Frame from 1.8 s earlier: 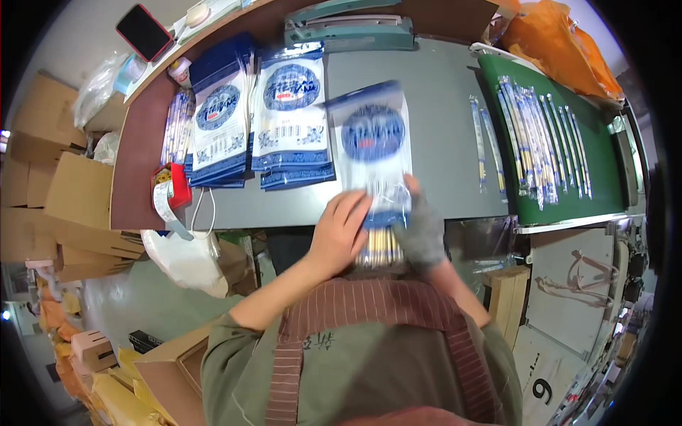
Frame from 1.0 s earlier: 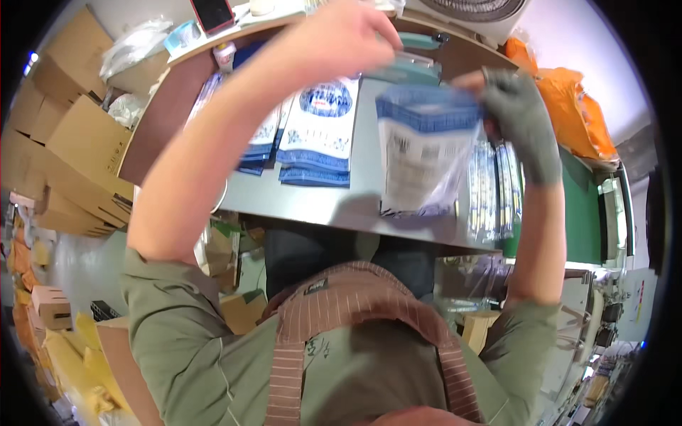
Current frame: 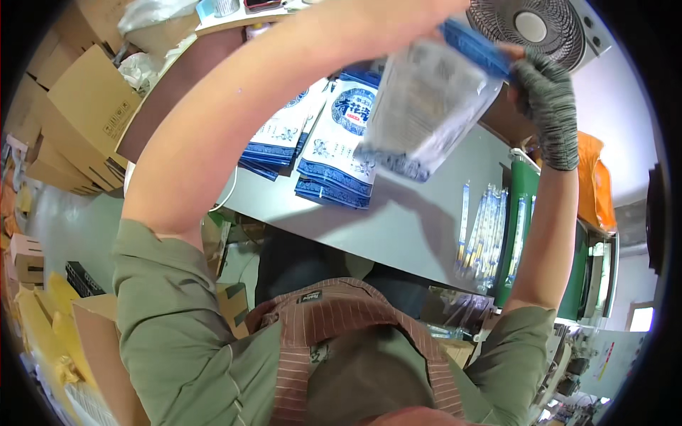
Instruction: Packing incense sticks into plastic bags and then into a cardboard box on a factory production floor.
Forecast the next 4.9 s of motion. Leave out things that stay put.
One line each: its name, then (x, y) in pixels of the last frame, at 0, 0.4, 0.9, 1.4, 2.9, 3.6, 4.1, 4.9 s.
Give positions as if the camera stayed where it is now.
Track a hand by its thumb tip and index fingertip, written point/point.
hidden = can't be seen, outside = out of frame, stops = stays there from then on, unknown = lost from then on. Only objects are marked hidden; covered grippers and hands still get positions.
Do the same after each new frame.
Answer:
blue and white plastic bag: (432, 101) (350, 124) (368, 106) hidden hidden hidden hidden hidden
stack of filled blue and white bags: (343, 136) (343, 136) (365, 114) (372, 307) hidden hidden hidden hidden
bundle of wrapped sticks: (484, 234) (484, 234) (484, 234) (484, 234) (484, 234) (476, 225) (406, 200) (402, 206)
left hand: (433, 16)/(437, 2) (319, 175)/(332, 150) (329, 132)/(336, 124) (331, 360)/(300, 328) (68, 322)/(43, 305) (479, 223)/(482, 191) (423, 167)/(403, 157) (413, 181)/(387, 157)
right hand: (513, 60)/(503, 48) (376, 186)/(373, 169) (415, 174)/(398, 167) (338, 199)/(300, 218) (241, 288)/(225, 265) (445, 255)/(475, 240) (419, 187)/(432, 175) (390, 179)/(394, 165)

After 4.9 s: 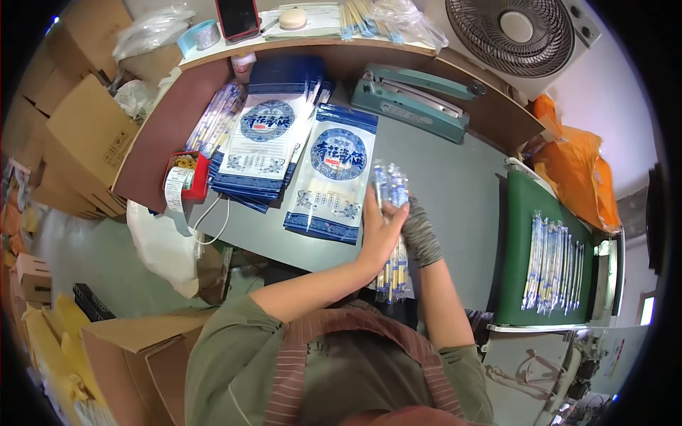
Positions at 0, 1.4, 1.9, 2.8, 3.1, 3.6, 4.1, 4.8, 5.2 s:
bundle of wrapped sticks: (392, 232) (367, 287) (383, 297) (419, 320) (397, 305) (377, 300) (392, 304) hidden hidden
blue and white plastic bag: (264, 131) (265, 136) (269, 130) (409, 204) (392, 201) (377, 231) (394, 251) (372, 84) (346, 71)
bundle of wrapped sticks: (551, 264) (551, 264) (551, 264) (551, 264) (551, 264) (551, 264) (551, 264) (551, 264) (519, 260)
left hand: (402, 206)/(376, 183) (246, 173)/(250, 167) (278, 169)/(271, 161) (397, 257)/(400, 253) (388, 252)/(392, 246) (356, 307)/(375, 291) (352, 304)/(366, 281) (324, 42)/(337, 34) (295, 19)/(311, 4)
right hand: (379, 205)/(384, 190) (375, 241)/(374, 245) (394, 253)/(391, 254) (419, 291)/(416, 278) (402, 261)/(399, 254) (379, 320)/(396, 304) (410, 320)/(414, 298) (435, 69)/(421, 57) (406, 38)/(397, 28)

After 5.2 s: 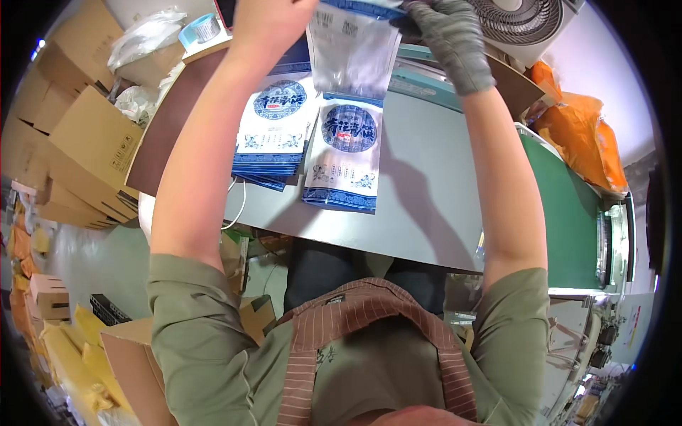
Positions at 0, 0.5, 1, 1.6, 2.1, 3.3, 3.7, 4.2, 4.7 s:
blue and white plastic bag: (354, 48) (343, 130) stops
bundle of wrapped sticks: (508, 222) (498, 221) (477, 205) (506, 171) (421, 249) (489, 277) (463, 278) (430, 281) (433, 209)
blue and white plastic bag: (277, 113) (277, 113) (277, 113) (277, 113) (277, 113) (374, 146) (401, 165) (389, 221) (402, 161)
left hand: outside (354, 200)/(363, 179) (484, 188)/(476, 172) (483, 203)/(478, 118) (430, 270)/(429, 263) (390, 189)/(393, 186) (398, 199)/(396, 201) (365, 282)/(376, 278) (381, 210)/(384, 195)
right hand: (411, 12)/(401, 3) (493, 210)/(514, 199) (495, 196)/(502, 195) (486, 182)/(494, 133) (422, 215)/(415, 189) (416, 222)/(409, 216) (419, 206)/(416, 202) (388, 292)/(390, 286) (435, 219)/(445, 201)

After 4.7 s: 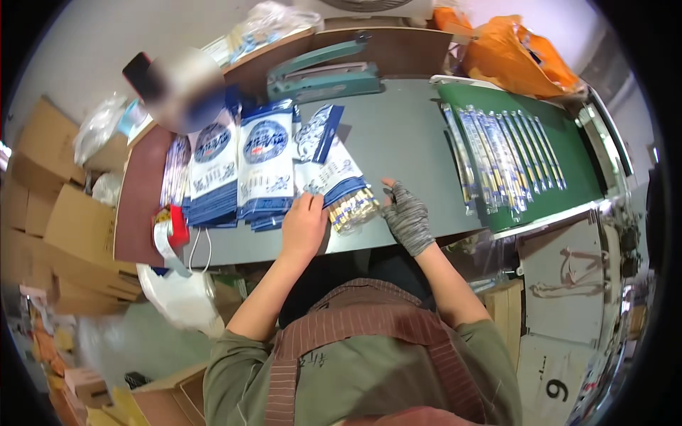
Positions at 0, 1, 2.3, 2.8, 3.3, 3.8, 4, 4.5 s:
blue and white plastic bag: (328, 162) (341, 153) (246, 325) outside (258, 411) (278, 420) (278, 420) hidden
stack of filled blue and white bags: hidden (243, 193) (256, 323) outside (262, 410) (279, 419) (279, 419) hidden
large open cardboard box: (170, 399) (170, 399) (170, 399) (170, 399) outside outside outside outside
left hand: (323, 212)/(319, 198) (273, 91)/(293, 82) (286, 332)/(243, 291) outside (271, 409)/(272, 404) (264, 420)/(267, 422) (185, 410)/(182, 407) (285, 269)/(274, 234)
right hand: (382, 201)/(385, 180) (394, 78)/(372, 76) (273, 202)/(255, 215) (204, 418)/(176, 410) (240, 390)/(233, 394) (234, 391)/(229, 393) (229, 390)/(215, 398) (416, 243)/(429, 221)

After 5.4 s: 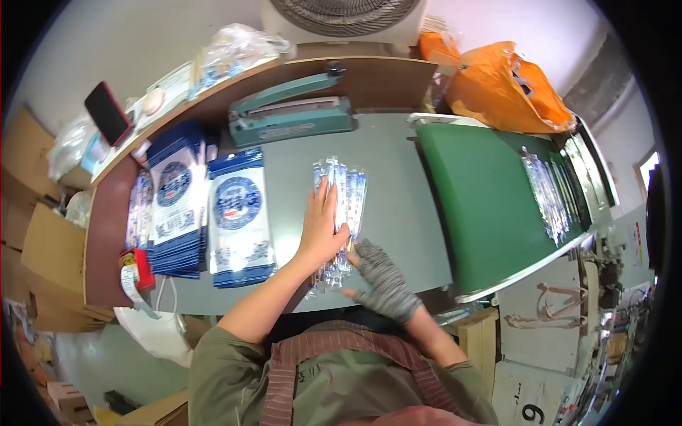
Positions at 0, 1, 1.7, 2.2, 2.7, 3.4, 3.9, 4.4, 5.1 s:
bundle of wrapped sticks: (336, 222) (341, 206) (299, 319) (286, 323) (310, 330) (328, 335) (318, 321) (323, 327) (309, 264)
blue and white plastic bag: (174, 194) (174, 194) (174, 194) (165, 207) (162, 215) (309, 222) (301, 224) (316, 276) (308, 204)
left hand: (347, 226)/(334, 186) (373, 244)/(306, 166) (337, 331)/(343, 316) (174, 242)/(170, 240) (185, 233)/(179, 231) (306, 275)/(322, 251) (299, 262)/(297, 254) (303, 340)/(303, 319) (290, 270)/(289, 258)
right hand: (353, 279)/(360, 245) (329, 189)/(325, 169) (302, 275)/(298, 253) (286, 280)/(287, 280) (314, 284)/(314, 280) (317, 295)/(312, 288) (306, 281)/(303, 270) (340, 350)/(348, 323) (347, 260)/(339, 240)

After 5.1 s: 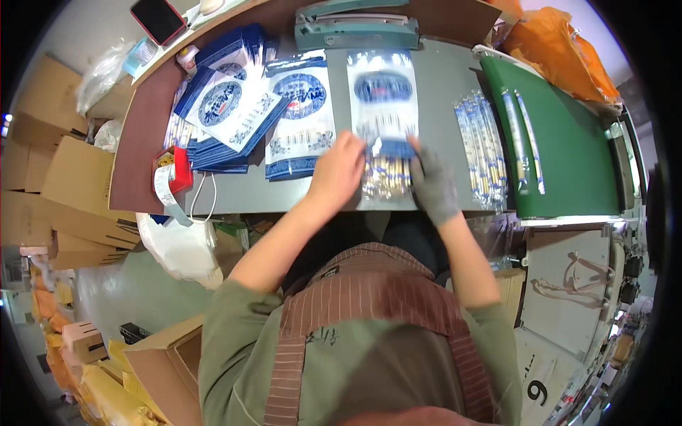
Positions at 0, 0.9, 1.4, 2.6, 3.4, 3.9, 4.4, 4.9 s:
blue and white plastic bag: (384, 104) (306, 18) (310, 98) (177, 337) (261, 380) (271, 372) hidden hidden
stack of filled blue and white bags: (299, 115) (299, 115) (315, 110) (189, 327) (266, 379) (274, 371) hidden hidden
left hand: (358, 164)/(360, 151) (241, 8)/outside (285, 148)/(289, 136) (149, 361)/(151, 339) (256, 389)/(260, 381) (248, 413)/(252, 413) (165, 290)/(141, 247) (479, 139)/(467, 104)
right hand: (417, 165)/(412, 143) (369, 18)/outside (369, 146)/(365, 137) (414, 97)/(415, 78) (375, 121)/(375, 97) (371, 123)/(366, 102) (426, 196)/(429, 174) (461, 178)/(484, 155)

